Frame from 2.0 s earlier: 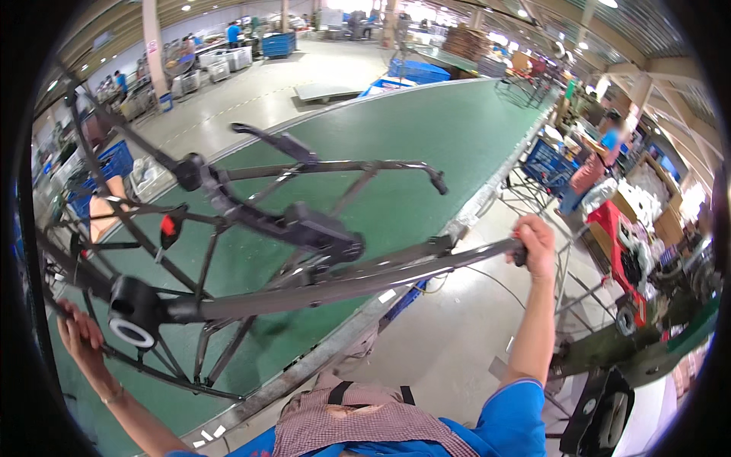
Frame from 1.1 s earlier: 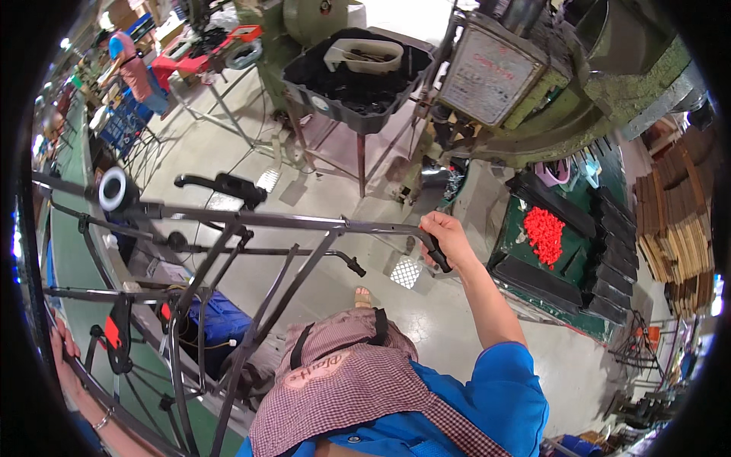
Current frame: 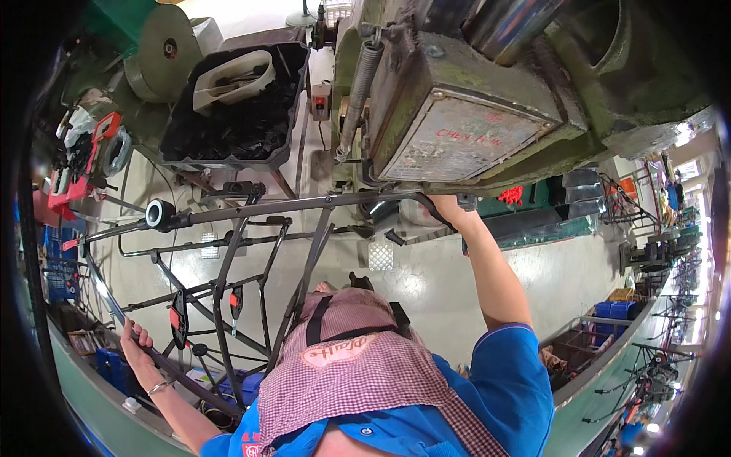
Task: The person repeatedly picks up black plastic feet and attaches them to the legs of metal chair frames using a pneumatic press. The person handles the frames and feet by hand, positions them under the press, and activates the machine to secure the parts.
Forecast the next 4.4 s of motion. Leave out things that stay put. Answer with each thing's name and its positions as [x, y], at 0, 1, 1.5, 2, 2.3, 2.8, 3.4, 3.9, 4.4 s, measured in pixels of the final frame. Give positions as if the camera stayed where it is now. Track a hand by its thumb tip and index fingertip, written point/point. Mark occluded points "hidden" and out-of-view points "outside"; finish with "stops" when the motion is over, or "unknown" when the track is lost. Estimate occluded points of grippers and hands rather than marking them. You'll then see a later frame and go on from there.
black tubular metal frame: [228, 286] [225, 284] [225, 281] [221, 283] [213, 283] [203, 294] [153, 320] [160, 292] [138, 282]
black fabric strap: [383, 215] [383, 215] [383, 215] [382, 212] [388, 214] hidden hidden [205, 87] [187, 212]
small red plastic clip: hidden [376, 192] [376, 193] [384, 190] [389, 189] [380, 213] [285, 236] [78, 174] hidden
left hand: [124, 316]/[129, 322] [124, 316]/[130, 322] [124, 311]/[131, 319] [123, 314]/[129, 320] [126, 318]/[132, 326] [139, 330]/[139, 336] [110, 339]/[112, 346] [175, 316]/[180, 319] [102, 259]/[95, 245]
right hand: [420, 190]/[421, 188] [408, 202]/[418, 182] [412, 207]/[421, 191] [363, 251]/[370, 228] [309, 270]/[307, 264] [325, 275]/[320, 270] [250, 277]/[244, 275] [115, 273]/[119, 275] [128, 257]/[128, 249]

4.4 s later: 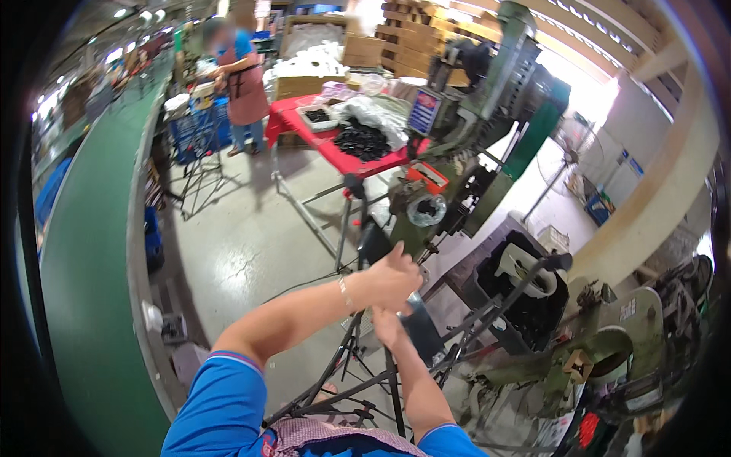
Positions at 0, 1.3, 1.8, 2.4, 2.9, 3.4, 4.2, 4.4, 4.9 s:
black tubular metal frame: [394, 354] [396, 275] [415, 273] [410, 260] [407, 193] [403, 194] [404, 213] [416, 257] [379, 352]
black fabric strap: [413, 314] [386, 236] [393, 251] [393, 236] [387, 248] [389, 257] [385, 251] hidden hidden
left hand: [406, 307]/[410, 286] [381, 178]/[381, 177] [407, 179]/[404, 177] [400, 186]/[398, 181] [387, 164]/[389, 162] [385, 173]/[387, 169] [382, 177]/[389, 173] [375, 166]/[383, 160] [340, 222]/[354, 217]
right hand: [377, 308]/[379, 299] [443, 408]/[431, 420] [453, 437]/[440, 454] [428, 404]/[418, 418] [428, 348]/[419, 361] [427, 343]/[419, 358] [424, 338]/[417, 357] [426, 324]/[420, 346] [364, 352]/[359, 369]

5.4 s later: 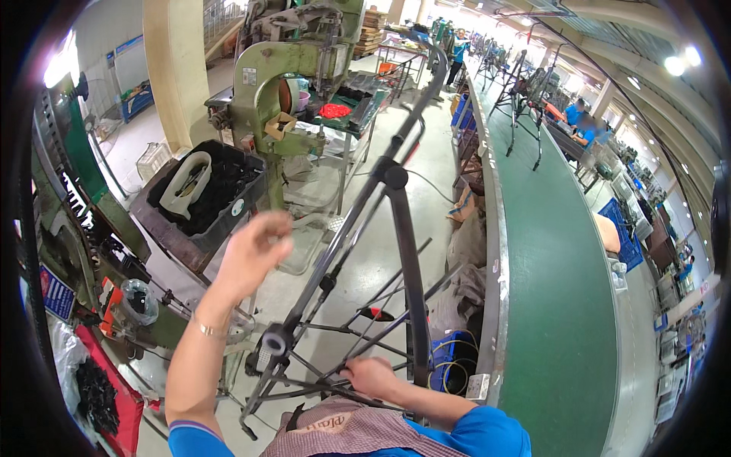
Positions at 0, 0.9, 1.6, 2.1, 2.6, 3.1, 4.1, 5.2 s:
black tubular metal frame: [348, 297] outside outside outside hidden hidden hidden hidden
black plastic foot: hidden hidden hidden hidden hidden [117, 418] [118, 395] hidden
right hand: [342, 374]/[352, 372] outside [307, 432]/[303, 426] [178, 322]/[172, 314] [150, 296]/[147, 290] [151, 290]/[151, 285] [131, 317]/[133, 317] [213, 287]/[213, 288]

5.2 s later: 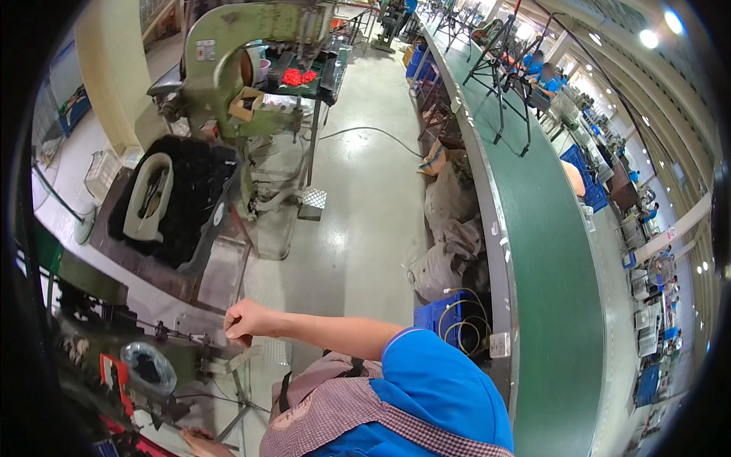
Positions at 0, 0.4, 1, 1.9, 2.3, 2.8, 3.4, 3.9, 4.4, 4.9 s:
black fabric strap: hidden hidden hidden hidden [334, 67] [337, 72] [347, 121] [316, 109] [308, 113] [306, 115]
black plastic foot: hidden hidden hidden [198, 175] [296, 144] [317, 130] [306, 90] hidden hidden hidden
left hand: [179, 427]/[181, 422] [200, 299]/[208, 303] [212, 182]/[208, 182] [200, 175]/[198, 174] [301, 147]/[296, 142] [318, 130]/[313, 128] [301, 90]/[298, 89] [296, 102]/[295, 102] [289, 107]/[289, 108] [295, 113]/[287, 111]
right hand: [231, 335]/[230, 335] [302, 278]/[301, 278] [346, 191]/[346, 191] [300, 92]/[303, 94] [321, 86]/[317, 87] [331, 82]/[328, 79] [344, 114]/[337, 111] [317, 90]/[310, 88] [307, 96]/[302, 96] [322, 71]/[322, 70]

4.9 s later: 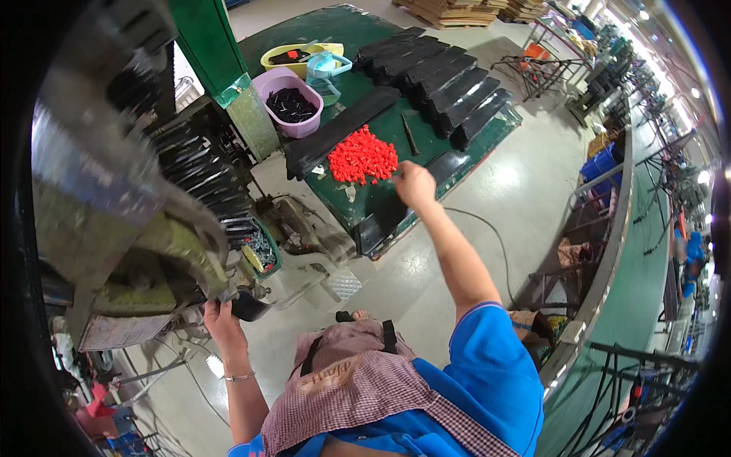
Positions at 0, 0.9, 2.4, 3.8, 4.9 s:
black tubular metal frame: [628, 402] [628, 402] outside outside [184, 413]
left hand: [228, 299]/[221, 287] [265, 398]/[258, 397] [663, 373]/[660, 371] unknown
right hand: [395, 177]/[399, 171] [315, 270]/[310, 269] outside [280, 293]/[293, 294] [262, 258]/[267, 260]

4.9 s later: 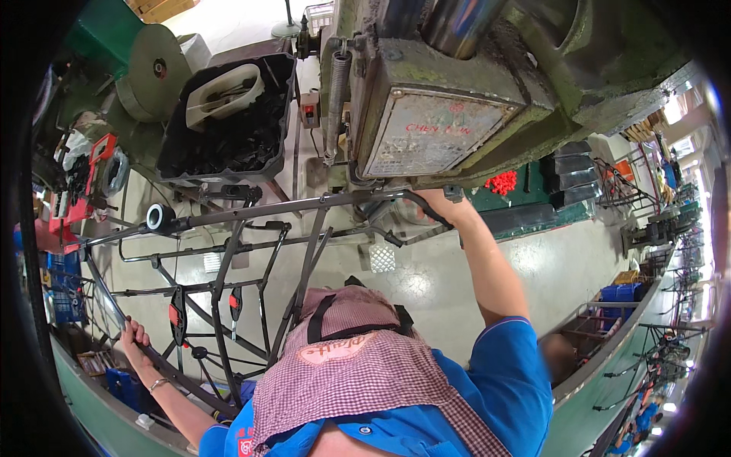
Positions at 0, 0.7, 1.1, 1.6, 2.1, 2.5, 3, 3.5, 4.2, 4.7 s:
black tubular metal frame: [223, 286] [220, 286] [224, 288] [223, 290] [185, 294] [187, 321] [153, 349] [158, 331] [117, 292] [102, 273]
black fabric strap: [375, 210] [375, 210] [375, 210] [380, 215] [387, 226] [332, 182] [263, 128] [204, 83] [130, 228] [149, 235]
small red plastic clip: hidden [373, 193] [371, 192] [375, 196] [391, 201] [382, 236] [299, 268] [82, 173] hidden hidden
left hand: [124, 320]/[129, 316] [124, 319]/[129, 314] [125, 323]/[129, 319] [124, 323]/[130, 320] [131, 318]/[134, 322] [147, 343]/[143, 350] [116, 358]/[116, 364] [178, 330]/[181, 334] [106, 272]/[102, 266] [77, 264]/[74, 262]
right hand: [410, 187]/[410, 192] [377, 202]/[387, 182] [407, 204]/[420, 199] [399, 213]/[412, 196] [317, 273]/[316, 268] [331, 291]/[324, 288] [268, 299]/[263, 296] [120, 295]/[119, 287] [130, 259]/[123, 259] [206, 253]/[209, 265]

